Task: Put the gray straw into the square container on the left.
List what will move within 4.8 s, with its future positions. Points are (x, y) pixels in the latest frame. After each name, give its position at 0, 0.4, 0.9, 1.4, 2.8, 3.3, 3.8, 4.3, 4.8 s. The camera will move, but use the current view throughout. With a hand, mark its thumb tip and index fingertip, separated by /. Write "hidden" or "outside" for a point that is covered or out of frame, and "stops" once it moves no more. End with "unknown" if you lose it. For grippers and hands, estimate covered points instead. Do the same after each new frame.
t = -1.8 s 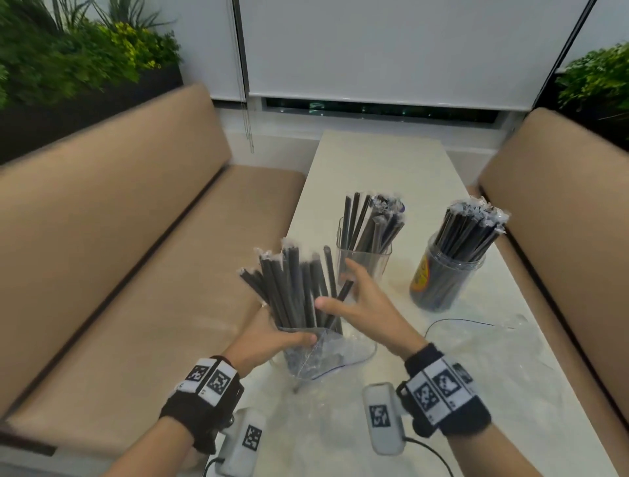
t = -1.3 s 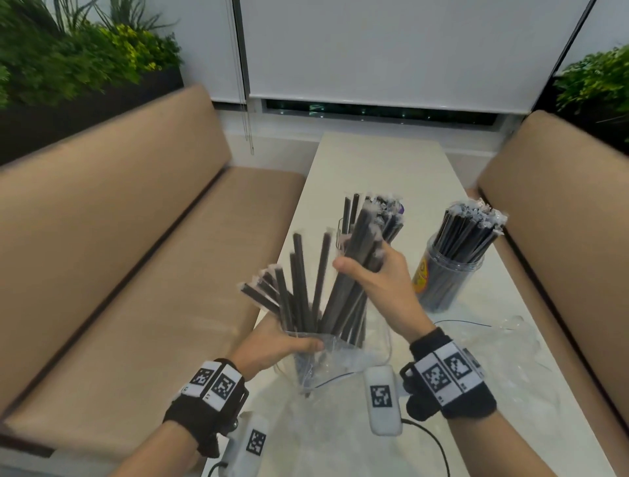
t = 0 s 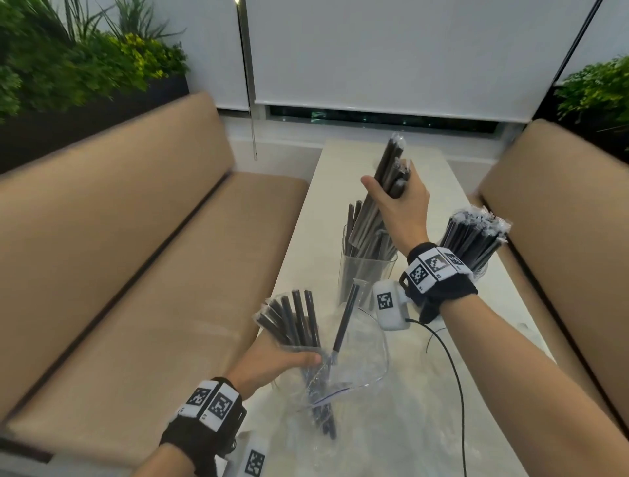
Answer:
bunch of gray wrapped straws: (375, 207) (368, 232) (379, 243) hidden hidden hidden hidden hidden hidden
bunch of gray wrapped straws: (304, 349) (302, 350) (332, 325) (417, 249) hidden hidden hidden hidden hidden
clear plastic zip bag: (332, 379) (329, 375) (346, 380) (394, 382) (350, 406) stops
left hand: (320, 359)/(316, 333) (318, 357)/(313, 329) (347, 334)/(340, 295) (381, 346)/(353, 302) unknown
right hand: (366, 176)/(382, 174) (362, 191)/(390, 178) (329, 297)/(341, 293) (409, 209)/(402, 217) unknown

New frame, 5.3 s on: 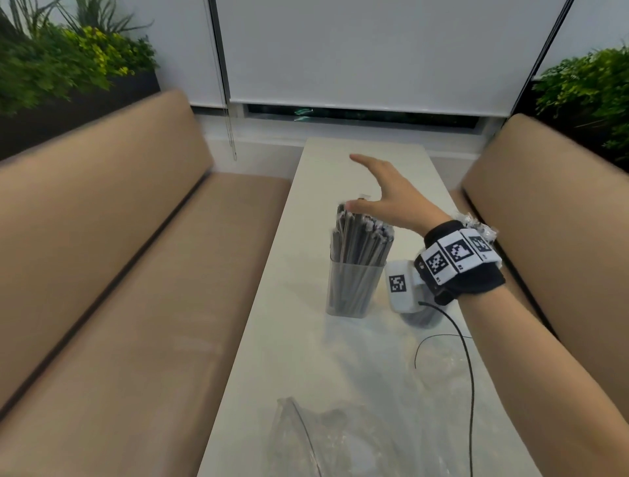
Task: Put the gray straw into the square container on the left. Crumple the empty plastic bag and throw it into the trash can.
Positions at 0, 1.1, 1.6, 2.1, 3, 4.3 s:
clear plastic zip bag: (332, 441) (332, 441) (332, 441) (332, 441) (332, 441) outside
clear plastic zip bag: (457, 393) (457, 393) (457, 393) (457, 393) (617, 422) outside

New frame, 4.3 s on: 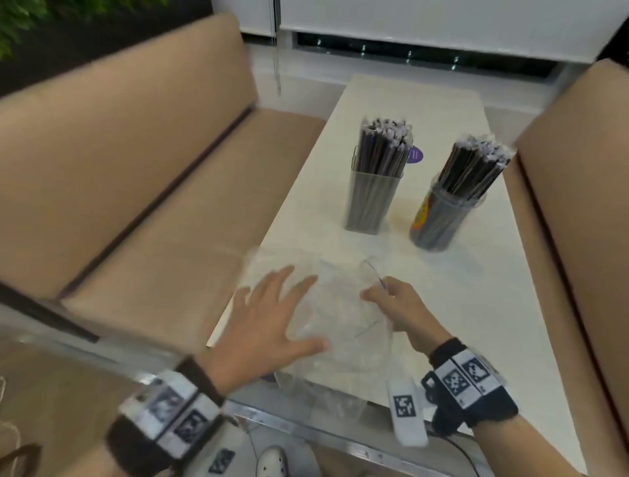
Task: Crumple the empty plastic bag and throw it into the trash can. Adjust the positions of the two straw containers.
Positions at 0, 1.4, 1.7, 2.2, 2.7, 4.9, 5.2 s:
clear plastic zip bag: (310, 329) (427, 284) (413, 296) (270, 241) hidden hidden hidden
clear plastic zip bag: (329, 320) (430, 284) (417, 297) (267, 240) hidden hidden hidden
left hand: (331, 340)/(317, 273) (431, 310)/(404, 249) (412, 282)/(415, 264) (243, 217)/(256, 223) unknown
right hand: (360, 292)/(371, 298) (411, 310)/(431, 273) (435, 312)/(439, 257) (259, 251)/(256, 239) unknown

